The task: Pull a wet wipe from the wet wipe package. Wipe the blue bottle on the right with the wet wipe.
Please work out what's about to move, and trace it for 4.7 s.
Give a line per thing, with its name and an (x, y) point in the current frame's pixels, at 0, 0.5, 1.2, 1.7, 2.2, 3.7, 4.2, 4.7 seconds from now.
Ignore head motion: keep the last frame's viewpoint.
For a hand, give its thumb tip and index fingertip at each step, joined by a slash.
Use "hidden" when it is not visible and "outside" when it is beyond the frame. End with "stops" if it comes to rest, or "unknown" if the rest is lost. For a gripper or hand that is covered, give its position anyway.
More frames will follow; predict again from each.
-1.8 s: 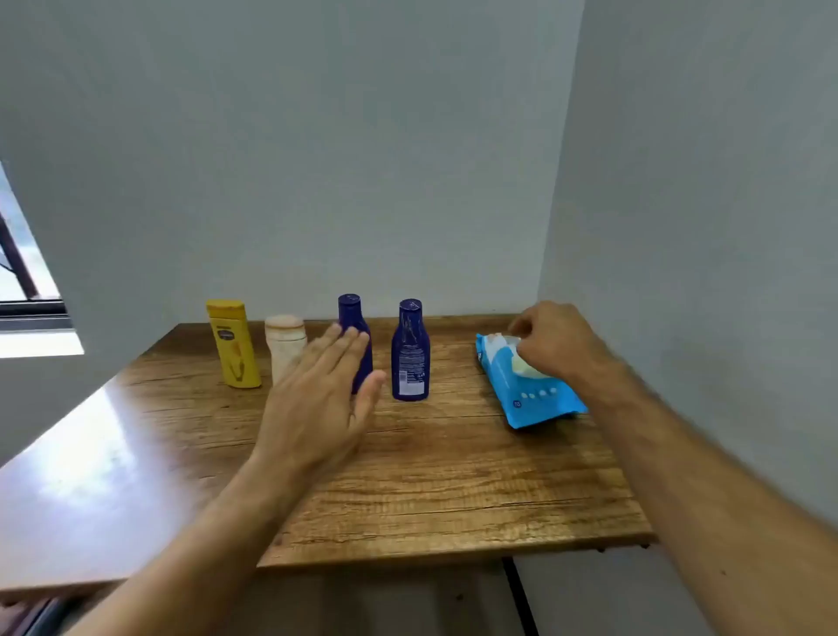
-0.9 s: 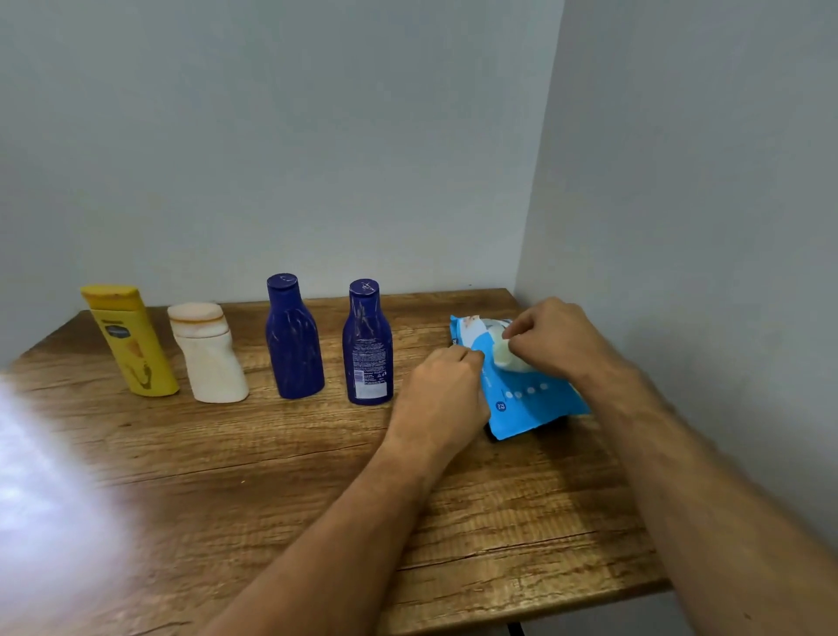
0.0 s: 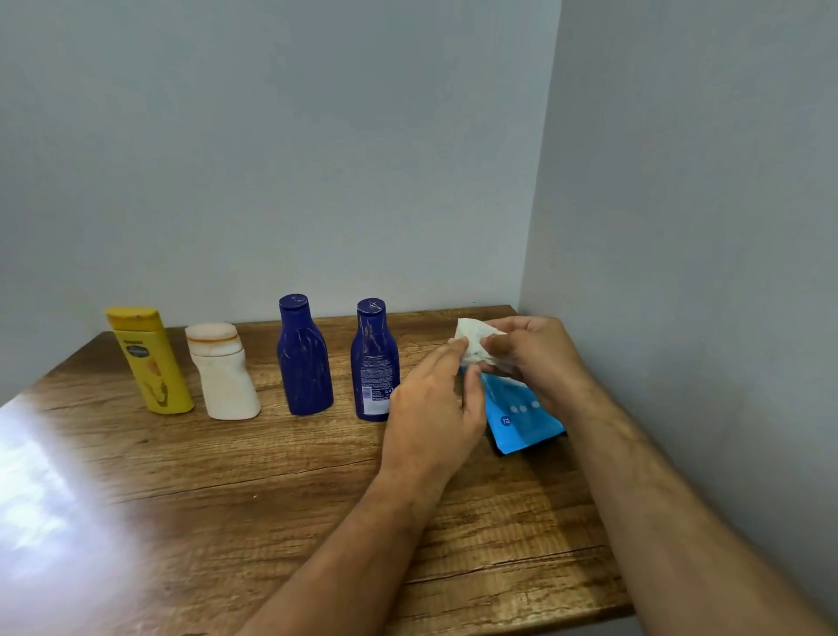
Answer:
white wet wipe: (477, 340) (419, 321) (415, 334) (418, 331) (418, 321) (386, 332) (387, 317) (390, 316)
left hand: (476, 365)/(463, 329) (374, 326)/(352, 277) (399, 360)/(344, 293) (413, 382)/(378, 338) (400, 366)/(386, 338) (366, 338)/(391, 330) stops
right hand: (482, 341)/(477, 330) (425, 316)/(426, 307) (424, 327)/(423, 316) (428, 324)/(431, 309) (424, 320)/(422, 301) (385, 343)/(379, 329) (389, 327)/(382, 308) (395, 322)/(389, 307)

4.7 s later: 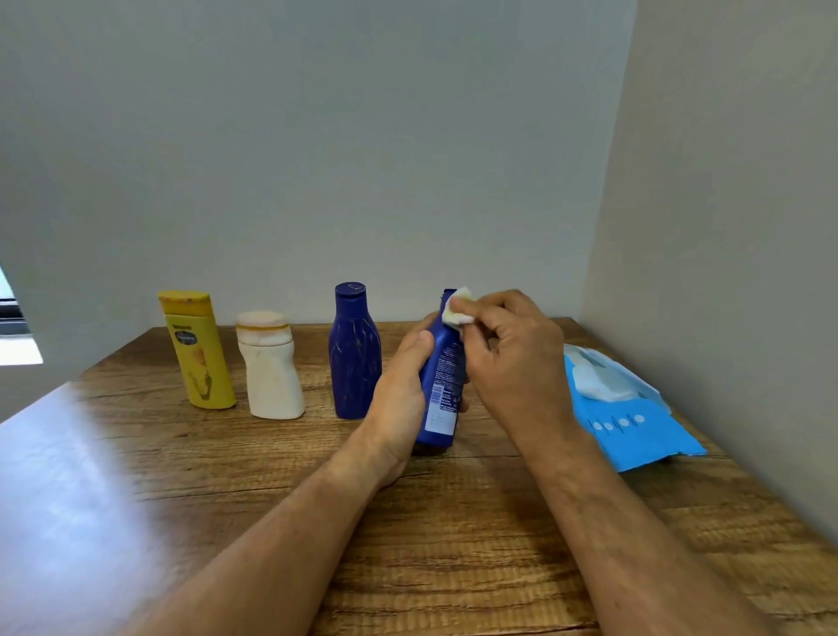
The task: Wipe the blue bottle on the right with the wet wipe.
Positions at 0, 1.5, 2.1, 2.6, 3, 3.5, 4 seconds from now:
white wet wipe: (458, 308) (448, 328) (448, 335) (468, 319) (466, 343) (456, 373) (460, 381)
dark blue lotion bottle: (443, 371) (443, 361) (433, 356) (446, 359) (446, 371) stops
left hand: (429, 330)/(455, 328) (425, 339)/(453, 324) (417, 337)/(455, 333) (427, 318)/(469, 337) (427, 331)/(450, 328) (445, 356)/(458, 343) (447, 355)/(445, 343)
right hand: (463, 317)/(456, 300) (449, 334)/(442, 316) (445, 340)/(445, 326) (468, 317)/(462, 306) (466, 345)/(461, 332) (449, 377)/(445, 364) (456, 392)/(449, 385)

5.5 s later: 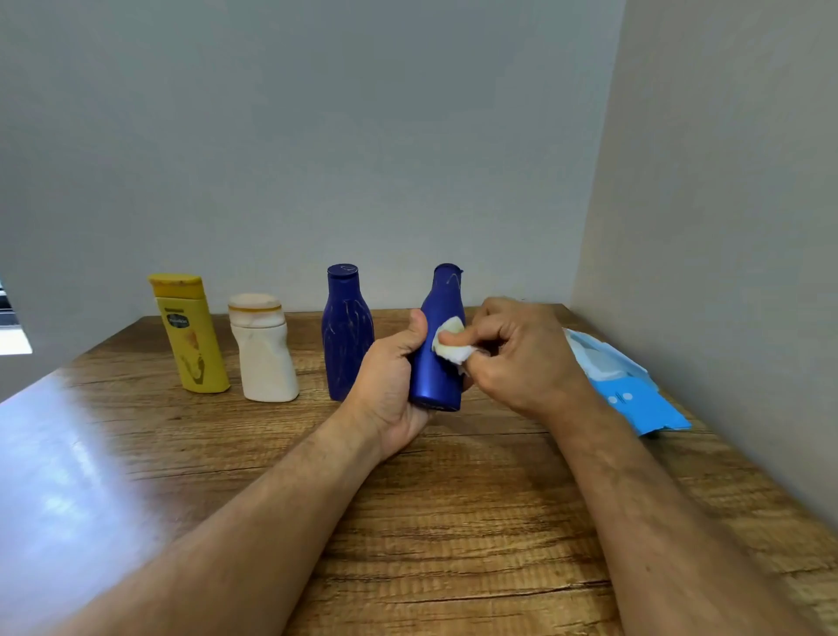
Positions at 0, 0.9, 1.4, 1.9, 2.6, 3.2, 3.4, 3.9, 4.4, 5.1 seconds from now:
white wet wipe: (452, 342) (458, 319) (455, 330) (453, 352) (471, 317) (469, 304) (477, 299) (472, 296) (478, 289) (506, 281)
dark blue lotion bottle: (439, 341) (442, 349) (443, 342) (434, 332) (454, 338) (455, 337) (460, 336) (453, 334) (456, 336) (466, 336)
left hand: (428, 312)/(462, 319) (423, 323)/(458, 331) (424, 319)/(457, 326) (411, 314)/(450, 324) (439, 325)/(469, 323) (471, 337)/(456, 292) (492, 349)/(459, 286) (466, 337)/(454, 290) (473, 339)/(458, 292) (498, 357)/(461, 286)
right hand: (439, 343)/(439, 341) (454, 325)/(444, 311) (452, 334)/(441, 322) (443, 356)/(438, 350) (463, 324)/(457, 312) (466, 309)/(463, 290) (476, 301)/(474, 282) (472, 297)/(468, 278) (478, 292)/(475, 271) (500, 276)/(499, 264)

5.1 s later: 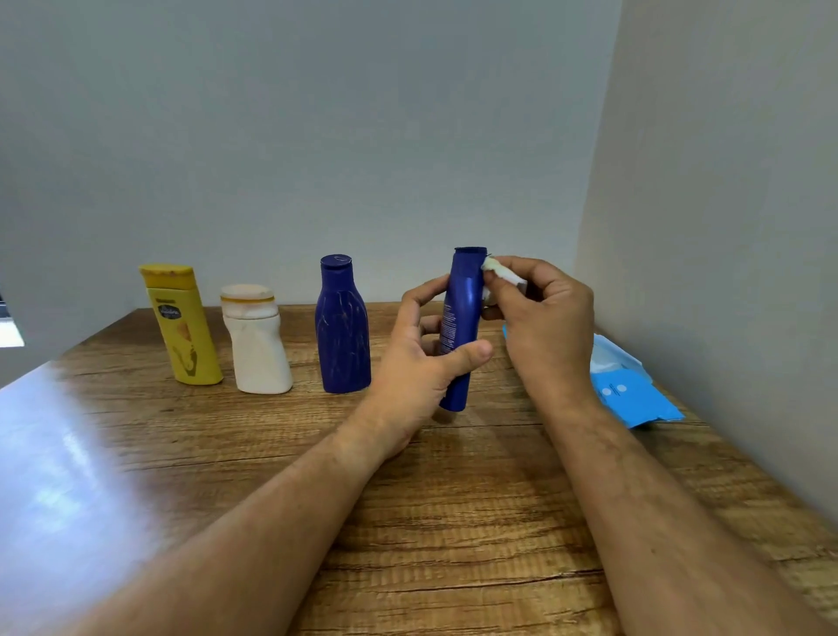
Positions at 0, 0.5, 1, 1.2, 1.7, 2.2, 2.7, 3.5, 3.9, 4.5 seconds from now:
white wet wipe: (501, 273) (477, 283) (467, 304) (469, 291) (482, 284) (481, 284) (491, 277) (471, 296) (472, 317) (526, 266)
dark blue lotion bottle: (461, 328) (447, 321) (441, 320) (450, 321) (459, 320) (454, 327) (457, 332) (445, 339) (451, 344) (458, 320)
left hand: (493, 349)/(456, 278) (494, 353)/(440, 277) (481, 355)/(438, 277) (469, 360)/(438, 280) (450, 355)/(442, 284) (446, 309)/(468, 312) (427, 310)/(467, 321) (455, 305)/(477, 328) (449, 319)/(472, 337) (475, 361)/(459, 286)
right hand: (495, 267)/(495, 256) (474, 281)/(475, 268) (459, 305)/(457, 292) (468, 293)/(463, 275) (477, 285)/(475, 267) (482, 291)/(476, 272) (493, 283)/(483, 262) (468, 298)/(462, 283) (468, 321)/(458, 309) (536, 262)/(524, 251)

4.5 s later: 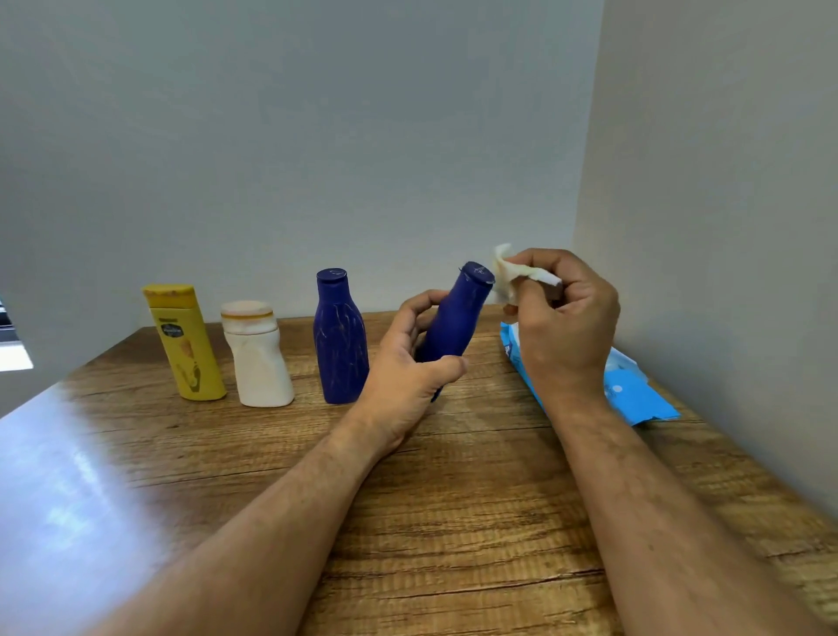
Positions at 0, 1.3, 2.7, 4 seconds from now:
white wet wipe: (515, 271) (474, 292) (463, 308) (471, 316)
dark blue lotion bottle: (452, 327) (438, 328) (451, 349) (441, 325)
left hand: (470, 366)/(452, 293) (462, 371)/(447, 291) (439, 309)/(458, 321) (433, 305)/(452, 315)
right hand: (525, 267)/(513, 257) (492, 299)/(462, 271) (464, 311)/(454, 293) (464, 318)/(463, 301)

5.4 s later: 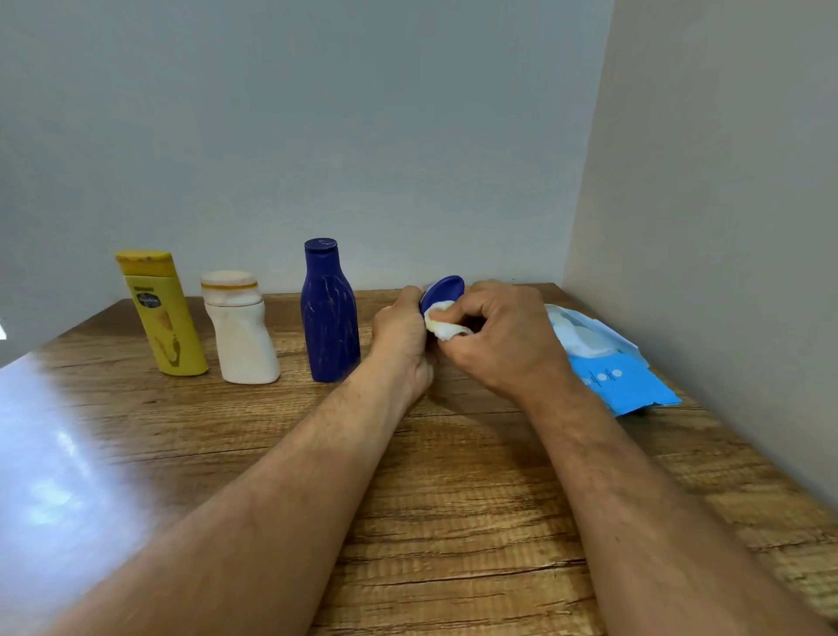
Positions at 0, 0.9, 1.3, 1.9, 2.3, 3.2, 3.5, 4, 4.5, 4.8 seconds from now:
white wet wipe: (444, 323) (442, 323) (466, 297) (466, 289) (456, 310) (472, 327) (479, 317) (471, 334) (470, 340) (491, 309)
dark blue lotion bottle: (441, 295) (435, 290) (431, 290) (433, 295) (423, 292) (429, 287) (430, 283) (429, 267) (429, 269) (440, 289)
left hand: (435, 300)/(444, 297) (433, 298)/(438, 293) (423, 289)/(411, 277) (423, 298)/(429, 278) (434, 272)/(453, 289) (422, 281)/(439, 285) (426, 287)/(437, 280) (427, 276)/(433, 265) (448, 295)/(427, 266) (452, 326)/(421, 288)
right hand: (433, 324)/(434, 319) (430, 319)/(432, 315) (456, 297)/(458, 284) (455, 290)/(456, 282) (436, 316)/(441, 312) (461, 309)/(463, 307) (469, 307)/(469, 307) (483, 322)/(474, 312) (483, 331)/(480, 321) (485, 310)/(494, 299)

